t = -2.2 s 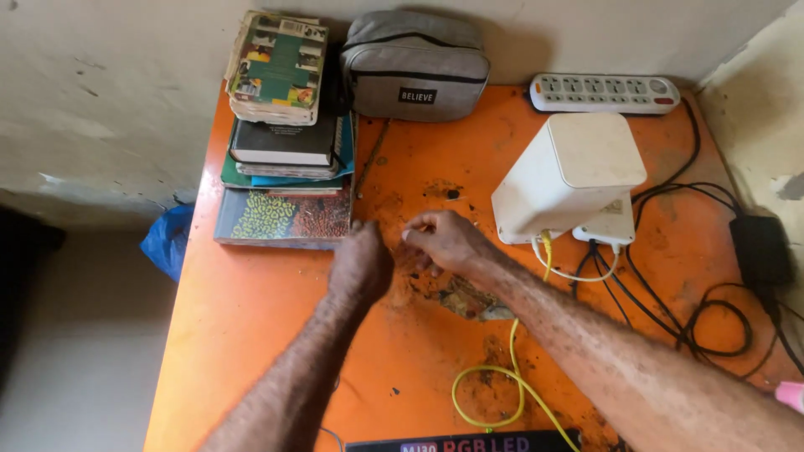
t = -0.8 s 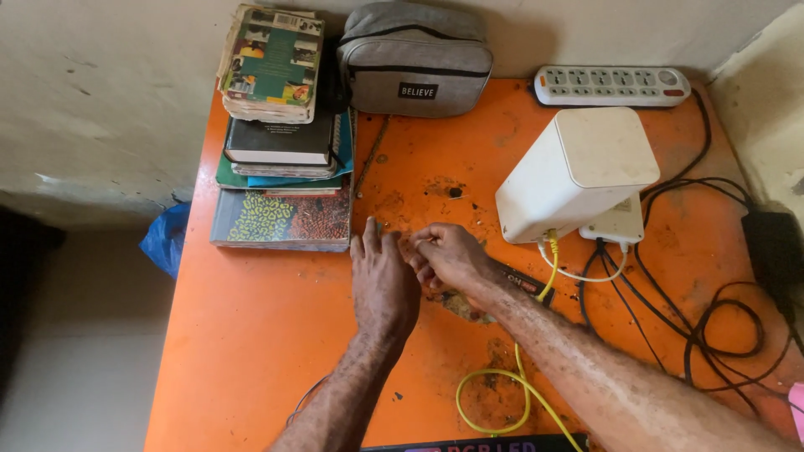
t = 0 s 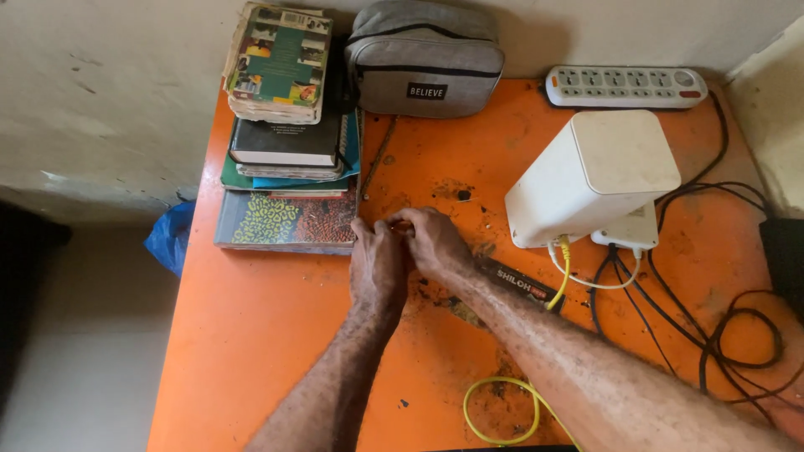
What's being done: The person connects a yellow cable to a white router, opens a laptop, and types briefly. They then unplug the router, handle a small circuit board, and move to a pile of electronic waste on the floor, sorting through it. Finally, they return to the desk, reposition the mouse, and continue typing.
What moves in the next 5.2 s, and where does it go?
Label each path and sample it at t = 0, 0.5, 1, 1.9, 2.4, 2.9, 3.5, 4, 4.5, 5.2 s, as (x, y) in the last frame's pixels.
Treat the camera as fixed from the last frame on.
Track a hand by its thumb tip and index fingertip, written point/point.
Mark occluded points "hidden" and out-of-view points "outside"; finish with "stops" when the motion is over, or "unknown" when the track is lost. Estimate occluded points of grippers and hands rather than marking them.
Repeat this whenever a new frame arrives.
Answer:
gold patterned pencil: (378, 157) (378, 157) (378, 157) (397, 130) (451, 161) (493, 173) (479, 173) (471, 177) (462, 179) (457, 181)
small green circuit board: (392, 223) (396, 218) (399, 214) (466, 172) hidden hidden hidden hidden hidden (462, 191)
left hand: (403, 265)/(386, 239) (399, 250)/(389, 249) (410, 218)/(401, 207) (400, 175)/(398, 164) (457, 203)/(439, 183) (401, 159)/(399, 139) (420, 185)/(423, 181) (428, 193)/(415, 172) (419, 192)/(408, 178) (406, 196)/(411, 185)
right hand: (406, 239)/(392, 217) (402, 240)/(400, 226) (436, 208)/(422, 207) (462, 155)/(453, 161) (434, 156)/(440, 172) (487, 177)/(483, 183) (471, 183)/(478, 179) (458, 189)/(466, 182) (444, 188)/(444, 185) (443, 186)/(438, 195)

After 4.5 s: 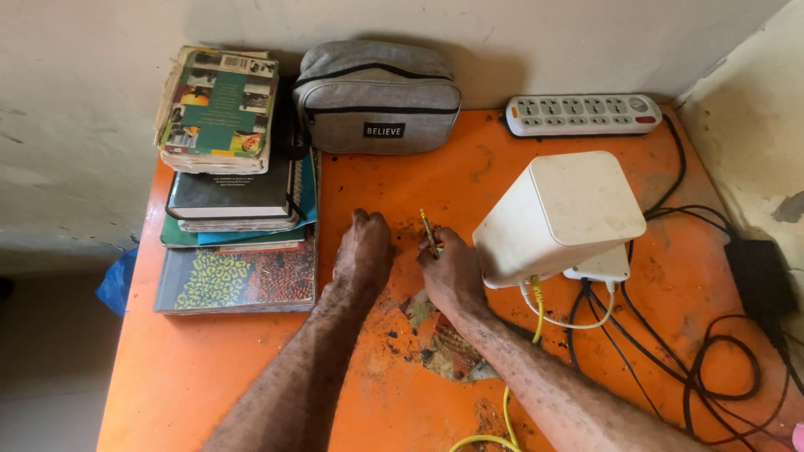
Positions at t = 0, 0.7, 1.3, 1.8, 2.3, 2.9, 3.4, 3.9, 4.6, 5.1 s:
gold patterned pencil: (435, 247) (430, 248) (437, 253) (447, 280) (465, 334) (451, 408) outside outside outside (746, 451)
left hand: (392, 252)/(380, 238) (378, 259)/(383, 246) (381, 252)/(378, 244) (423, 267)/(420, 262) (447, 315)/(431, 305) (362, 394)/(354, 379) (416, 447)/(402, 425) outside/(505, 436) outside/(639, 424) (583, 390)/(580, 375)
right hand: (417, 252)/(417, 248) (415, 250)/(412, 257) (424, 250)/(422, 252) (434, 251)/(422, 261) (432, 296)/(433, 314) (408, 361)/(415, 380) (501, 395)/(507, 417) (624, 422)/outside (762, 427)/(756, 451) (681, 403)/(672, 419)

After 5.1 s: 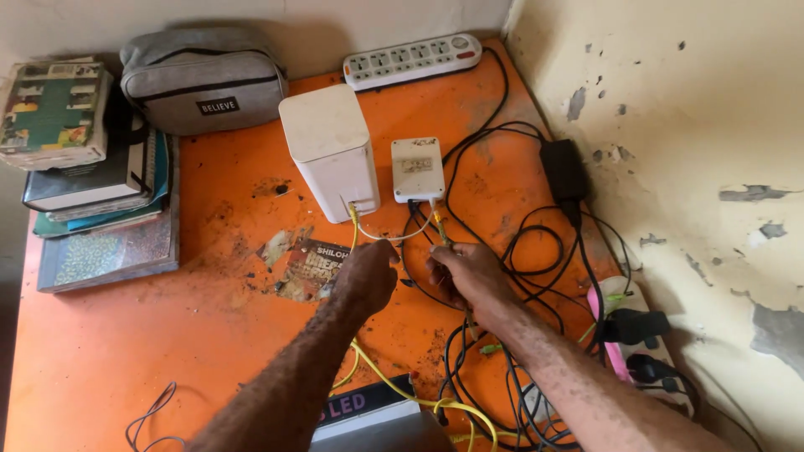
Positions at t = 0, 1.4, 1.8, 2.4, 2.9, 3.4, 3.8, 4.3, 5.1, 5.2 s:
gold patterned pencil: (456, 270) (456, 274) (466, 270) (464, 289) (435, 334) (396, 430) outside outside outside outside
small green circuit board: hidden (463, 252) (466, 262) (472, 276) (447, 317) (406, 404) outside outside outside outside
left hand: (392, 271)/(396, 262) (395, 260)/(392, 254) (398, 250)/(398, 258) (418, 273)/(410, 263) (394, 311)/(386, 292) (306, 443)/(306, 383) outside outside unknown
right hand: (427, 251)/(428, 267) (438, 251)/(436, 260) (450, 242)/(447, 249) (458, 243)/(443, 264) (424, 281)/(414, 291) (371, 381)/(368, 374) (287, 445)/(269, 444) outside outside outside

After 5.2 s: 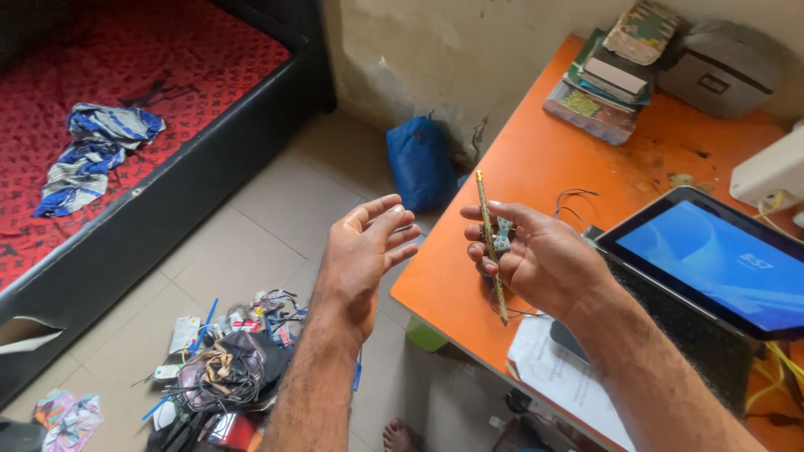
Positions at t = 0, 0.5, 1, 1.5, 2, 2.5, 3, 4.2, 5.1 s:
gold patterned pencil: (490, 247) (333, 259) (239, 229) (197, 198) (154, 210) (149, 248) (151, 277) (189, 331) (193, 349)
small green circuit board: (502, 235) (359, 244) (266, 218) (217, 195) (181, 211) (178, 246) (176, 275) (205, 322) hidden
left hand: (402, 205)/(400, 199) (252, 242)/(261, 234) (161, 245)/(174, 239) (111, 238)/(118, 242) (73, 273)/(79, 271) (93, 302)/(84, 300) (119, 306)/(111, 300) (157, 338)/(157, 336) (182, 347)/(184, 344)
right hand: (489, 206)/(466, 214) (340, 216)/(328, 230) (239, 194)/(236, 212) (185, 182)/(186, 202) (150, 203)/(149, 219) (152, 238)/(156, 251) (151, 269)/(155, 282) (186, 316)/(195, 324) (191, 343)/(205, 340)

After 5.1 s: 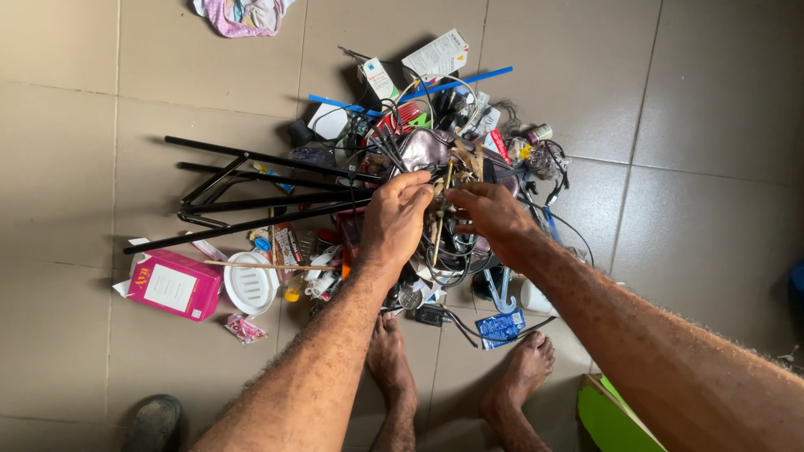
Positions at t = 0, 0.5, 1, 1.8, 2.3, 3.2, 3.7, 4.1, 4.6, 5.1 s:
gold patterned pencil: (442, 215) (444, 232) (444, 232) (444, 232) (444, 232) (444, 232) hidden hidden hidden hidden
left hand: (434, 190)/(433, 176) (442, 203)/(438, 190) (612, 311)/(547, 209) (581, 257)/(614, 259) outside/(717, 262) (496, 296)/(495, 287) (797, 440)/(698, 324) unknown
right hand: (443, 190)/(448, 193) (461, 223)/(463, 215) (544, 201)/(472, 199) (565, 263)/(534, 326) (686, 227)/(561, 220) outside/(774, 307) outside unknown

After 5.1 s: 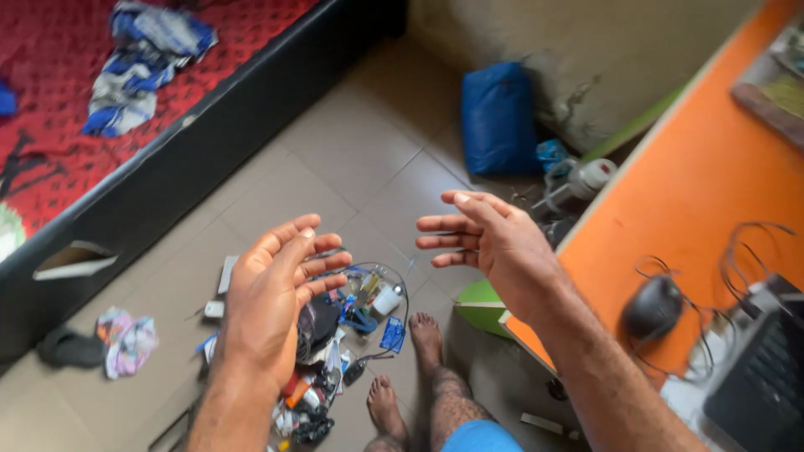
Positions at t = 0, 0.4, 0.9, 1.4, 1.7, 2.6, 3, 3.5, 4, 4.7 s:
dark gray wired mouse: (652, 310) (652, 310) (652, 310) (652, 310) (652, 310) (646, 298) (638, 294) (627, 295) (732, 257) outside
left hand: (309, 231)/(320, 222) (463, 274)/(465, 262) (623, 341)/(616, 322) (794, 355)/(761, 330) outside outside/(789, 268) (786, 253)/(762, 237) (778, 219)/(753, 208) (799, 200)/(779, 194) outside
right hand: (459, 198)/(442, 201) (595, 294)/(563, 281) (755, 410)/(701, 381) outside/(794, 396) outside (740, 322)/(721, 306) (697, 305)/(727, 294) (667, 295)/(706, 290) outside outside

